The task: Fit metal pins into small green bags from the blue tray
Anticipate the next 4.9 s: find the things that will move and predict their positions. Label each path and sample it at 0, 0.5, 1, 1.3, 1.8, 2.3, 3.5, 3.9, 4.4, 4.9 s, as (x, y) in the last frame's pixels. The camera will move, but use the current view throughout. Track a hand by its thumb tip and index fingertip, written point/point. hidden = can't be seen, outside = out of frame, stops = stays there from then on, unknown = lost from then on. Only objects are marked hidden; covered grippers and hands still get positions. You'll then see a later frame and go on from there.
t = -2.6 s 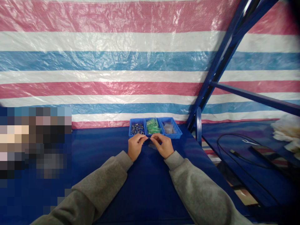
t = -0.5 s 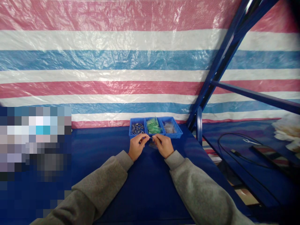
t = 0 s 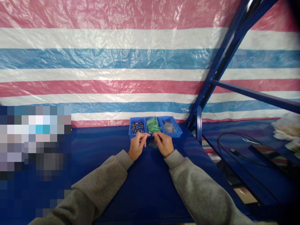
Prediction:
right hand: (155, 134)/(153, 137) (156, 135)/(153, 138) (155, 135)/(152, 137) (151, 139)/(150, 139) (153, 137)/(152, 140) (151, 139)/(150, 139) (155, 135)/(155, 141) (156, 135)/(153, 138) (151, 140)/(150, 141) (153, 137)/(152, 139)

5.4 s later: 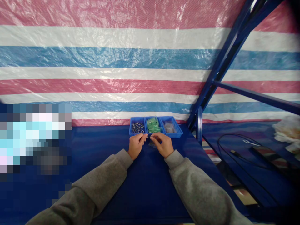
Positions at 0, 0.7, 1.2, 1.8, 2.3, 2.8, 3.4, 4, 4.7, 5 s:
left hand: (147, 136)/(145, 143) (149, 138)/(150, 136) (147, 137)/(147, 139) (147, 138)/(148, 137) (148, 138)/(149, 137) (147, 136)/(147, 134) (147, 137)/(148, 138) (148, 137)/(145, 143) (144, 134)/(146, 138) (149, 138)/(150, 138)
right hand: (152, 138)/(151, 138) (155, 135)/(155, 143) (152, 138)/(151, 140) (151, 139)/(150, 140) (155, 135)/(152, 135) (152, 138)/(150, 138) (152, 137)/(151, 139) (151, 140)/(149, 140) (153, 136)/(154, 143) (154, 135)/(155, 143)

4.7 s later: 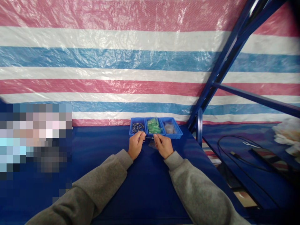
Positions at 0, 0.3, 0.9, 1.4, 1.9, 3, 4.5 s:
left hand: (144, 135)/(147, 138) (149, 139)/(150, 139) (148, 138)/(148, 141) (146, 137)/(147, 136) (149, 138)/(148, 139) (148, 138)/(148, 135) (146, 136)/(148, 133)
right hand: (154, 137)/(154, 144) (155, 135)/(155, 144) (152, 138)/(151, 140) (154, 136)/(152, 137) (155, 136)/(152, 137) (153, 138)/(152, 140) (155, 136)/(153, 136)

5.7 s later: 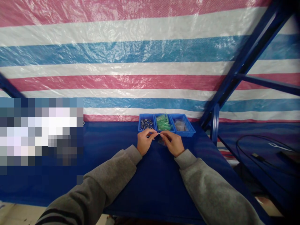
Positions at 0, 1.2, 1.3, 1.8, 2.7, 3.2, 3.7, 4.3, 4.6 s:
thin metal pin: (158, 134) (158, 135) (158, 135) (160, 134) (161, 134) (158, 134) (151, 138) hidden hidden
left hand: (158, 134)/(157, 134) (159, 135)/(159, 130) (159, 135)/(159, 130) (158, 133)/(158, 134) (158, 134)/(159, 132) (157, 132)/(155, 138) (149, 118)/(148, 120) (154, 137)/(153, 138) (154, 137)/(152, 138)
right hand: (162, 135)/(160, 135) (160, 138)/(158, 138) (160, 137)/(159, 138) (163, 134)/(163, 136) (166, 132)/(166, 140) (165, 133)/(162, 139) stops

